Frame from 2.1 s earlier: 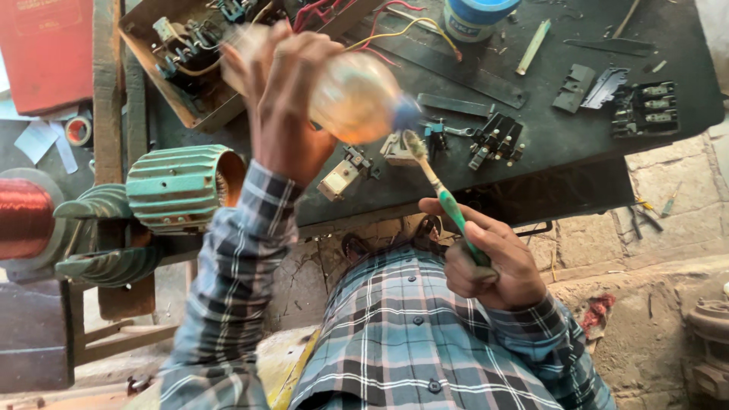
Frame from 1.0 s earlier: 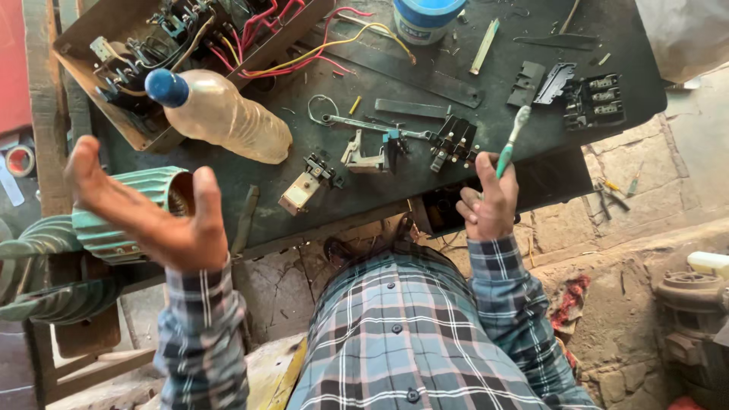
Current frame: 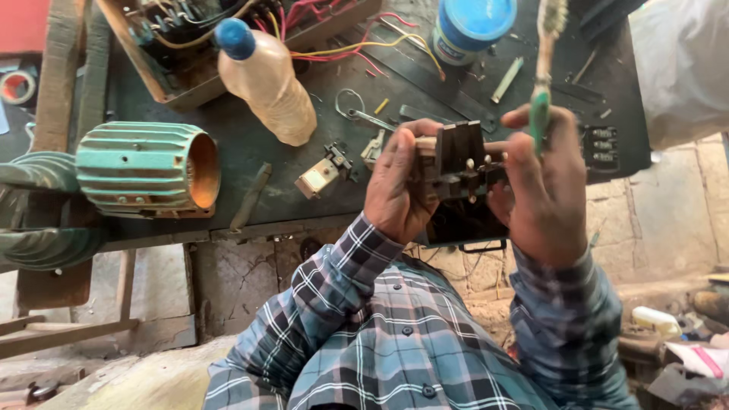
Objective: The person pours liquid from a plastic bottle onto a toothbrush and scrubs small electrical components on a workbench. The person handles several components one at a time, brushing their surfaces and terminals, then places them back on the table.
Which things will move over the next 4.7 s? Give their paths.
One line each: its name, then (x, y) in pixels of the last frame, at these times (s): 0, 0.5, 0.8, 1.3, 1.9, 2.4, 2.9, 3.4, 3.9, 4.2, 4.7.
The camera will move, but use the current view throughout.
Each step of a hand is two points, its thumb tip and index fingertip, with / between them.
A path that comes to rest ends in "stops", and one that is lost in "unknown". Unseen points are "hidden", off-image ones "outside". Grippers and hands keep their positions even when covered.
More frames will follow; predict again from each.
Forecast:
green and white toothbrush: (541, 97) (431, 188) (423, 184) (422, 208) (451, 178) (469, 201) (510, 196) (433, 202) (397, 208) (427, 187) (415, 197)
black contact carrier with metal bracket: (458, 159) (409, 133) (397, 134) (381, 131) (404, 146) (378, 142) (387, 162) (377, 160) (381, 151) (377, 157) (365, 151)
left hand: (401, 133)/(433, 132) (343, 122)/(371, 112) (334, 126)/(362, 117) (335, 129)/(361, 119) (357, 142)/(380, 136) (325, 135)/(340, 134) (338, 148)/(351, 148) (337, 147)/(353, 144) (330, 163)/(356, 150) (338, 163)/(355, 153) (326, 158)/(344, 150)
right hand: (525, 145)/(517, 129) (435, 213)/(434, 172) (428, 213)/(426, 173) (434, 220)/(432, 182) (467, 185)/(477, 168) (481, 208)/(487, 196) (503, 203)/(503, 193) (456, 215)/(457, 202) (419, 224)/(423, 209) (437, 213)/(445, 195) (421, 216)/(421, 201)

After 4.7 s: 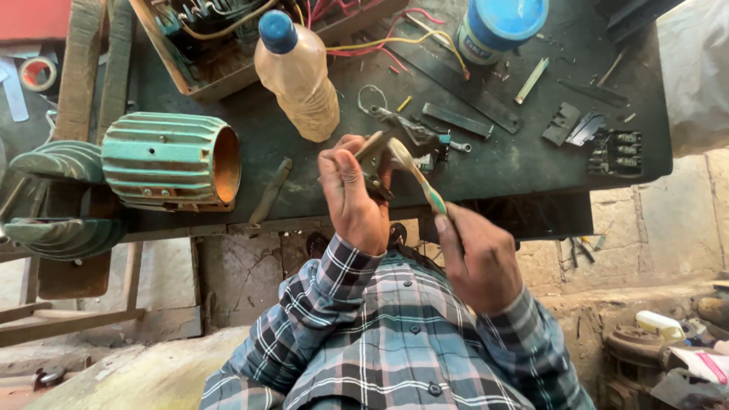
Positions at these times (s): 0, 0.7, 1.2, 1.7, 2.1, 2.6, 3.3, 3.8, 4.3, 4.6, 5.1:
green and white toothbrush: (432, 196) (481, 212) (433, 198) (423, 229) (416, 225) (415, 200) (433, 211) (442, 227) (588, 213) (612, 222) (556, 192)
black contact carrier with metal bracket: (391, 148) (357, 148) (373, 162) (349, 157) (346, 156) (362, 166) (419, 178) (383, 177) (487, 186) (520, 162) (494, 166)
left hand: (342, 154)/(360, 147) (351, 155)/(374, 142) (366, 158)/(409, 155) (344, 156)/(371, 144) (343, 161)/(372, 145) (357, 155)/(386, 149) (379, 163)/(382, 167) (362, 163)/(364, 165) (490, 178)/(476, 163) (520, 150)/(510, 140) (452, 156)/(447, 131)
right hand: (438, 215)/(438, 200) (490, 232)/(482, 216) (444, 222)/(441, 213) (433, 241)/(427, 236) (431, 232)/(426, 227) (427, 224)/(424, 222) (444, 227)/(428, 244) (456, 246)/(444, 257) (585, 239)/(561, 243) (609, 241)/(582, 242) (561, 213)/(541, 211)

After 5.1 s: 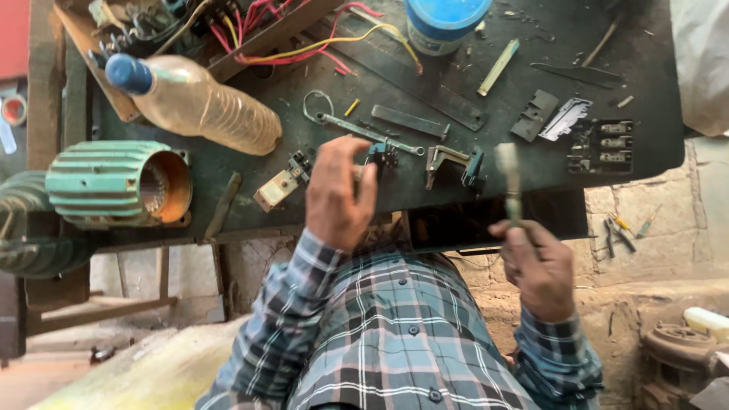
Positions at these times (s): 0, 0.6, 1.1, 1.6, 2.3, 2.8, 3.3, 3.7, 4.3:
green and white toothbrush: (513, 203) (443, 171) (410, 204) (408, 234) (432, 217) (457, 211) (478, 237) (426, 231) (400, 249)
black contact carrier with metal bracket: (376, 159) (360, 162) (360, 194) (303, 202) (300, 223) (307, 220) (365, 177) (351, 178) (351, 178)
black contact carrier with metal bracket: (284, 182) (284, 182) (284, 182) (284, 182) (284, 182) (284, 182) (284, 182) (291, 176) (273, 195)
left hand: (376, 166)/(367, 139) (368, 189)/(357, 160) (336, 209)/(357, 189) (268, 200)/(312, 193) (262, 206)/(312, 211) (280, 211)/(306, 212) (371, 202)/(367, 173) (272, 204)/(255, 162) (247, 228)/(265, 196)
right hand: (514, 229)/(495, 224) (457, 201)/(451, 163) (431, 235)/(426, 199) (413, 256)/(412, 236) (448, 228)/(452, 212) (468, 227)/(485, 226) (483, 253)/(496, 245) (431, 246)/(444, 233) (400, 260)/(411, 247)

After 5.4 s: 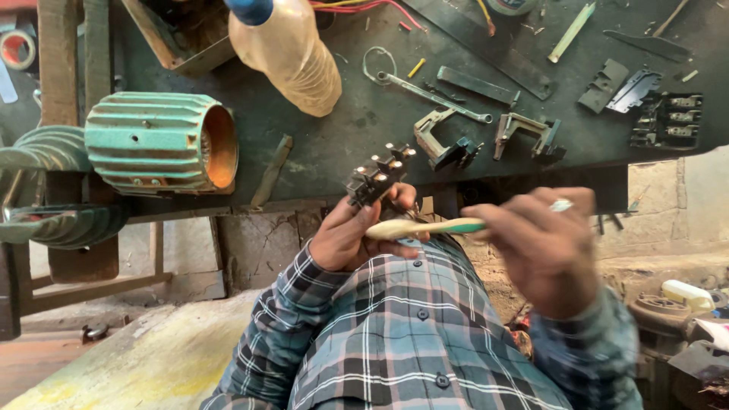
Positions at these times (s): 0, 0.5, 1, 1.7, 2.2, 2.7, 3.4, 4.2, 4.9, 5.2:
green and white toothbrush: (450, 227) (430, 208) (529, 184) (711, 187) (689, 125) (648, 14) (535, 188) (697, 120) (630, 194) (648, 98)
black contact carrier with metal bracket: (382, 188) (395, 202) (378, 145) (383, 143) stops
black relay block with three terminals: (666, 121) (666, 121) (666, 121) (666, 121) (666, 121) (666, 121) (666, 121) (686, 123) (590, 159) (489, 188)
left hand: (372, 204)/(398, 193) (368, 212)/(403, 210) (375, 155)/(362, 147) (125, 70)/(45, 8) unknown
right hand: (479, 227)/(480, 211) (467, 192)/(467, 184) (533, 191)/(538, 183) (676, 221)/(678, 213) (635, 200)/(639, 187) (607, 150)/(613, 128) (537, 205)/(545, 201) (664, 161)/(713, 91) (550, 229)/(623, 149) (626, 114)/(663, 98)

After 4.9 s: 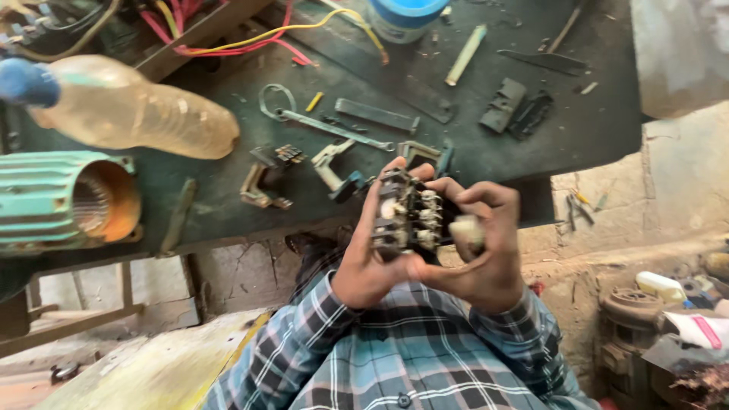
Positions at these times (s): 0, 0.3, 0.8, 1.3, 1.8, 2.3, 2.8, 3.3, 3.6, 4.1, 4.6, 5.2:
green and white toothbrush: (469, 237) (498, 134) (455, 113) (459, 120) stops
black relay block with three terminals: (407, 215) (302, 255) (282, 300) (274, 336) (249, 368) (159, 390) (80, 393) (34, 406) outside outside outside outside
folded strip of sandpaper: (179, 216) (179, 216) (179, 216) (179, 216) (179, 216) (179, 216) (181, 238) (212, 268) (221, 267) (194, 274) (231, 293) (360, 259)
left hand: (421, 268)/(397, 160) (305, 265)/(334, 182) (250, 256)/(350, 230) (236, 273)/(357, 261) (223, 311)/(329, 288) (156, 345)/(254, 327) (72, 363)/(159, 303) (36, 390)/(136, 305) (33, 390)/(152, 314) outside/(189, 346) outside/(190, 349) outside/(292, 311)
right hand: (409, 272)/(465, 190) (490, 146)/(515, 133) (477, 133)/(478, 122) (435, 198)/(444, 188) (317, 341)/(296, 332) (229, 340)/(215, 334) (157, 242)/(129, 234) (197, 298)/(182, 276) (188, 291)/(183, 279) (182, 282)/(182, 270) (223, 281)/(218, 270) (344, 293)/(336, 281)

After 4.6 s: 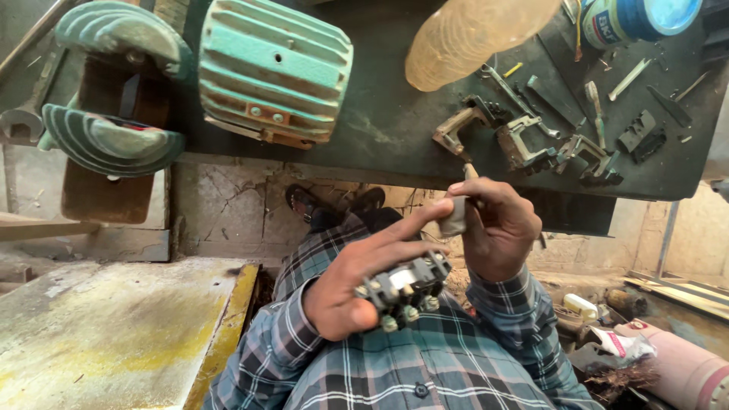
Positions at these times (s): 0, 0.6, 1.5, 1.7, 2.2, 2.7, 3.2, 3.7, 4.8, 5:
black relay block with three terminals: (404, 289) (529, 300) (563, 256) (543, 253) (505, 245) (494, 242) (488, 238) (504, 248) (512, 241) (507, 245)
folded strip of sandpaper: (458, 207) (538, 212) (602, 213) (581, 225) (560, 235) (544, 219) (508, 242) (556, 212) (573, 210) (578, 213)
left hand: (364, 313)/(442, 247) (526, 290)/(530, 236) (590, 275)/(550, 195) (560, 284)/(533, 192) (510, 277)/(498, 190) (500, 270)/(491, 190) (495, 257)/(479, 194) (518, 266)/(499, 195) (515, 257)/(508, 192) (503, 251)/(507, 196)
right hand: (457, 193)/(457, 181) (557, 234)/(544, 223) (555, 237)/(576, 233) (538, 227)/(552, 227) (509, 226)/(514, 225) (498, 226)/(508, 226) (501, 250)/(499, 232) (531, 258)/(534, 243) (527, 241)/(538, 231) (536, 237)/(553, 232)

